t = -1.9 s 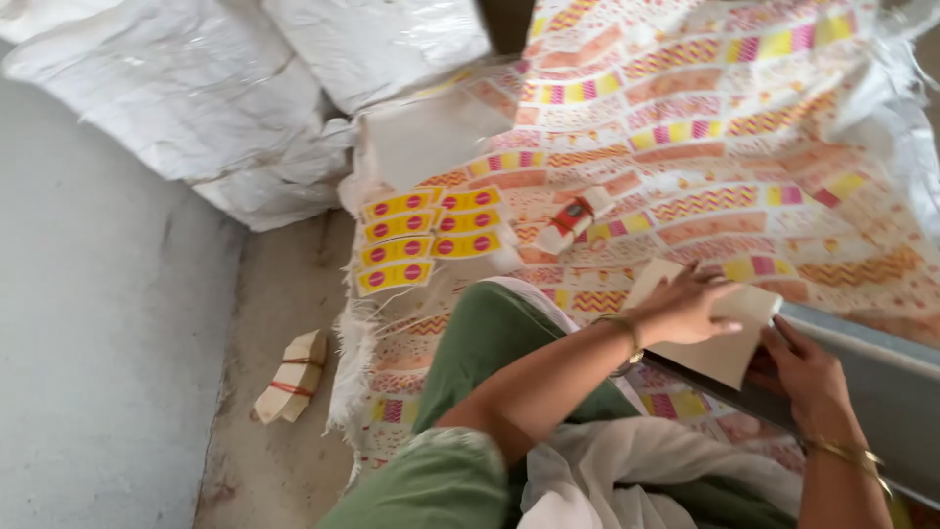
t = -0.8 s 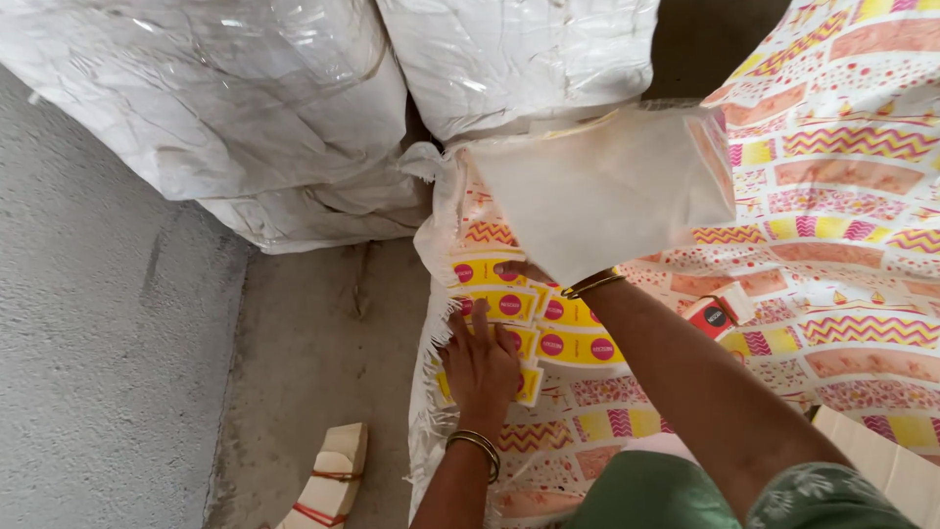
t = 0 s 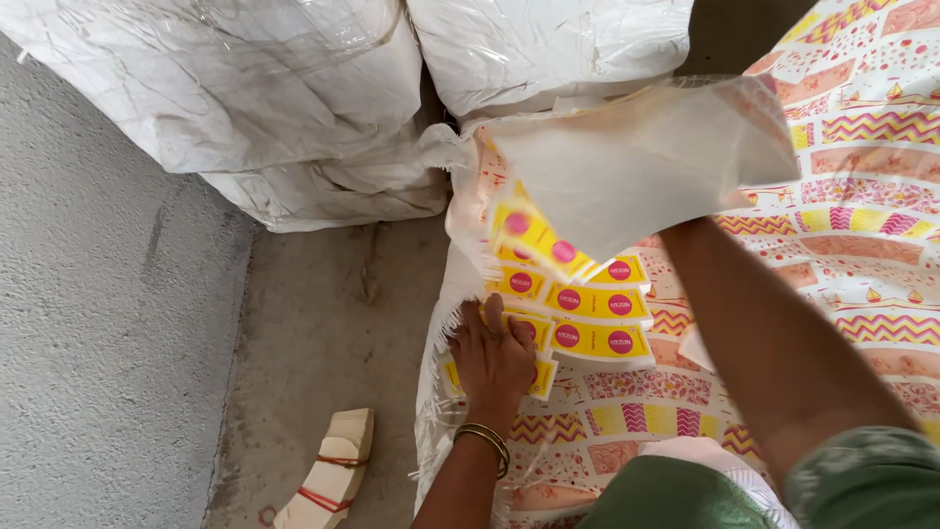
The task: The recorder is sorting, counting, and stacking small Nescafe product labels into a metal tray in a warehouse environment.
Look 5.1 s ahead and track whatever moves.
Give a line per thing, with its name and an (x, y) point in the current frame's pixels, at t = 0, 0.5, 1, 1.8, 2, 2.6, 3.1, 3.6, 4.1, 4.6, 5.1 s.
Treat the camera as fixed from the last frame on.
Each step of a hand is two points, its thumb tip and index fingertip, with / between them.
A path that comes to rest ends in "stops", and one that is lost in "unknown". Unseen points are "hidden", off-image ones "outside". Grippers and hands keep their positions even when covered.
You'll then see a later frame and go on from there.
bunch of yellow Nescafe labels: (546, 242) (812, 496) outside outside outside outside outside outside outside outside outside
left hand: (514, 320)/(494, 301) (544, 346)/(538, 337) outside outside outside/(742, 528) outside outside/(572, 452) outside/(605, 464) (764, 495)/(717, 412) (739, 490)/(707, 421) outside
right hand: (544, 239)/(554, 237) (815, 503)/(778, 472) outside outside outside outside outside/(722, 527) outside/(750, 522) outside/(763, 512) outside/(815, 517) outside

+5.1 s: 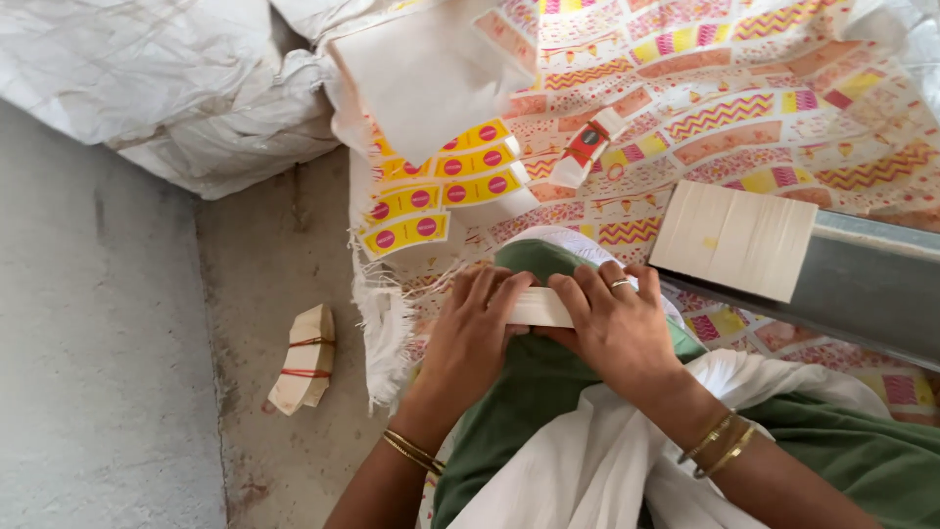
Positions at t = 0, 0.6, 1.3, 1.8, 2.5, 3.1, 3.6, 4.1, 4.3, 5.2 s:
bunch of yellow Nescafe labels: (540, 307) (524, 301) (531, 295) (544, 296) (855, 268) (835, 262) (820, 263) hidden hidden hidden
bunch of yellow Nescafe labels: (404, 220) (404, 220) (404, 220) (404, 220) (404, 220) (404, 220) (404, 220) (404, 220) (404, 220) (410, 252)
left hand: (532, 329)/(527, 272) (484, 296)/(473, 254) (455, 310)/(479, 248) (536, 320)/(530, 274) (826, 224)/(839, 182) (802, 326)/(815, 245) (762, 287)/(782, 229) (390, 201)/(385, 172) (384, 174)/(364, 147) (409, 262)/(402, 231)
right hand: (546, 328)/(560, 276) (536, 322)/(546, 270) (540, 319)/(547, 269) (544, 325)/(559, 270) (823, 254)/(860, 284) (836, 227)/(836, 240) (833, 231)/(832, 233) (650, 249)/(644, 240) (548, 230)/(544, 217) (420, 265)/(442, 257)

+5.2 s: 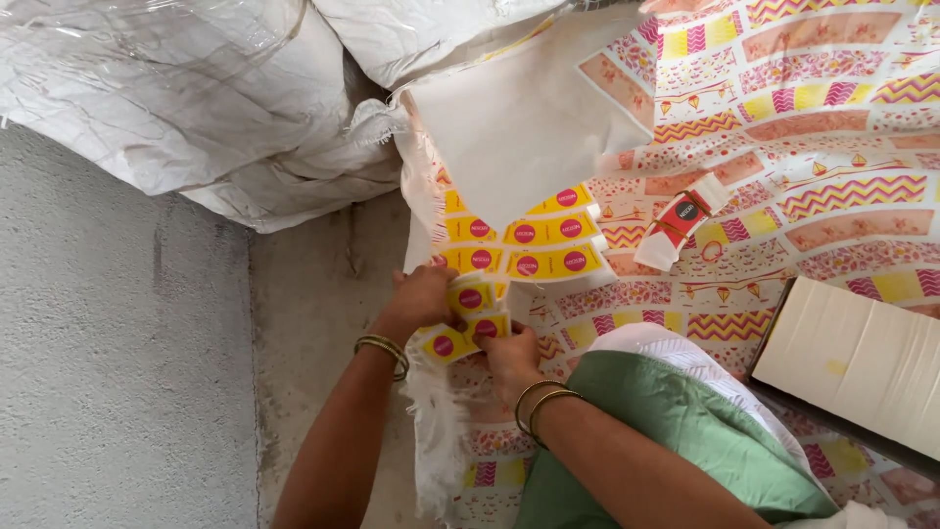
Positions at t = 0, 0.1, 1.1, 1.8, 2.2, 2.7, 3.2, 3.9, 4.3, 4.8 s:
bunch of yellow Nescafe labels: (467, 320) (473, 320) outside outside (735, 516) outside outside outside outside outside
left hand: (464, 333)/(458, 290) (470, 336)/(463, 302) outside/(762, 513) outside/(849, 491) (664, 511)/(617, 432) outside outside/(834, 513) outside/(807, 500) outside/(906, 496) outside/(710, 485)
right hand: (476, 333)/(500, 321) (482, 333)/(493, 322) outside/(817, 502) outside (705, 489)/(704, 458) outside/(854, 516) outside/(897, 503) (814, 472)/(792, 432) (837, 500)/(751, 446) (684, 505)/(714, 419)

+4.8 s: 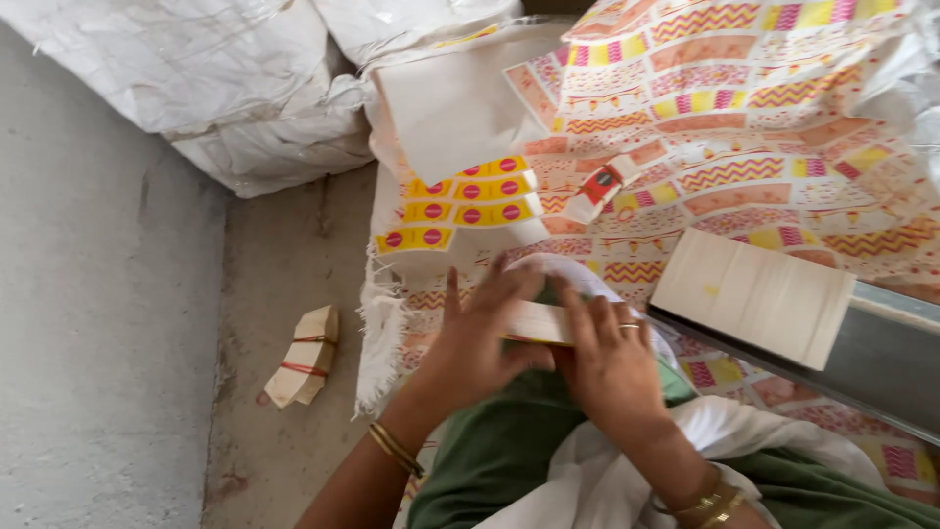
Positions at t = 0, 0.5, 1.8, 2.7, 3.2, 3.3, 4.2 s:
bunch of yellow Nescafe labels: (539, 323) (544, 327) (533, 322) (547, 311) (549, 315) (550, 320) (555, 312)
left hand: (543, 361)/(542, 283) (486, 339)/(496, 292) (532, 272)/(528, 251) (476, 294)/(505, 269) (511, 303)/(528, 264) (502, 282)/(507, 250) (536, 342)/(554, 278)
right hand: (553, 349)/(568, 280) (552, 349)/(565, 307) (550, 328)/(547, 276) (555, 341)/(571, 290) (555, 342)/(578, 308) (557, 345)/(577, 309) (551, 340)/(589, 302)

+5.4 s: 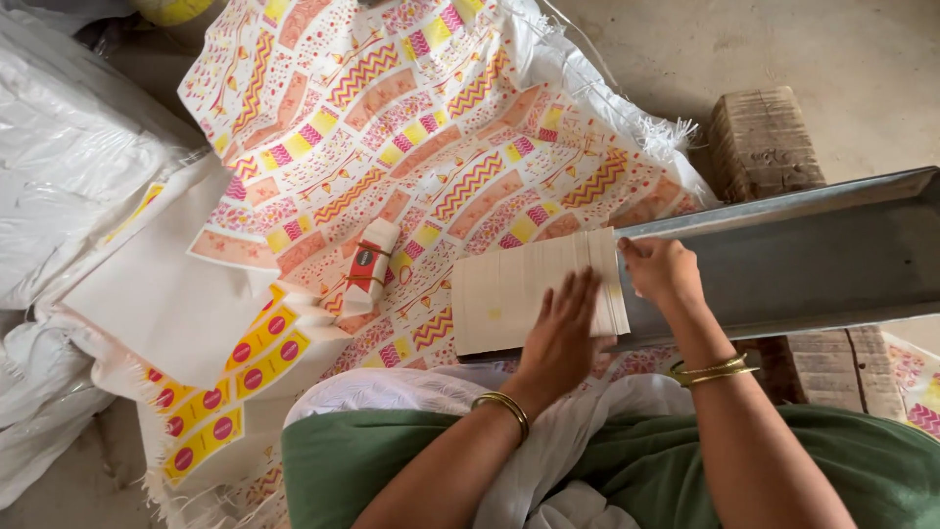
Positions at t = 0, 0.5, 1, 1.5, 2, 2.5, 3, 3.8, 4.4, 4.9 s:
bunch of yellow Nescafe labels: hidden hidden hidden hidden hidden (291, 346) (291, 346) (252, 372) (219, 374) (219, 380)
left hand: (607, 330)/(588, 271) (603, 341)/(611, 284) (614, 354)/(620, 282) (615, 333)/(606, 263) (448, 286)/(442, 251) (184, 351)/(163, 324) (199, 384)/(199, 382) (192, 376)/(179, 352) (193, 377)/(178, 351) (195, 377)/(186, 356)
right hand: (618, 242)/(624, 256) (611, 247)/(618, 249) (612, 242)/(609, 254) (621, 247)/(612, 255) (620, 237)/(625, 236) (473, 332)/(470, 319) (302, 291)/(324, 310) (231, 320)/(255, 314) (202, 327)/(215, 325) (186, 330)/(203, 320)

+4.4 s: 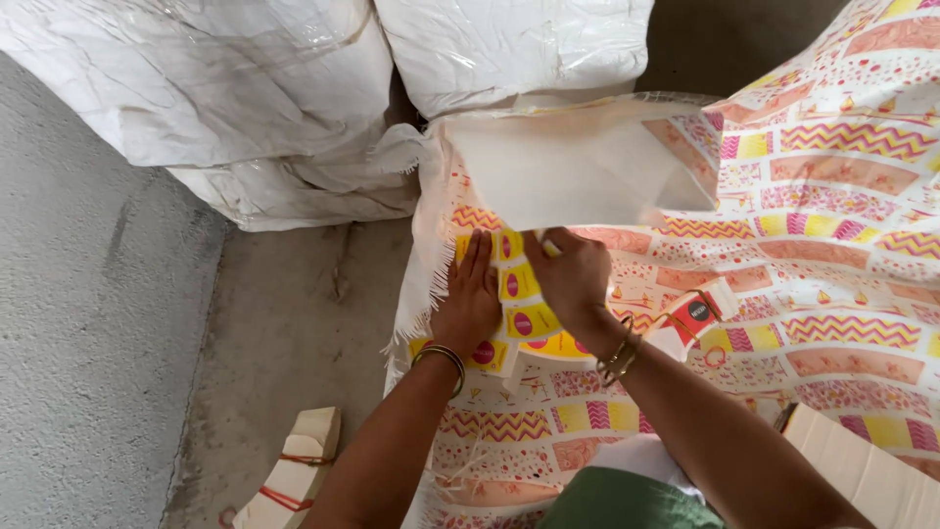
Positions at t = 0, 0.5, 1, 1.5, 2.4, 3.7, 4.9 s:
bunch of yellow Nescafe labels: (526, 291) (533, 300) (555, 277) (768, 463) outside outside outside
left hand: (492, 270)/(487, 233) (487, 268)/(482, 238) (484, 272)/(481, 238) (491, 277)/(483, 247) outside outside outside
right hand: (543, 238)/(551, 243) (540, 234)/(555, 235) (598, 244)/(597, 244) (795, 378)/(794, 404) outside unknown

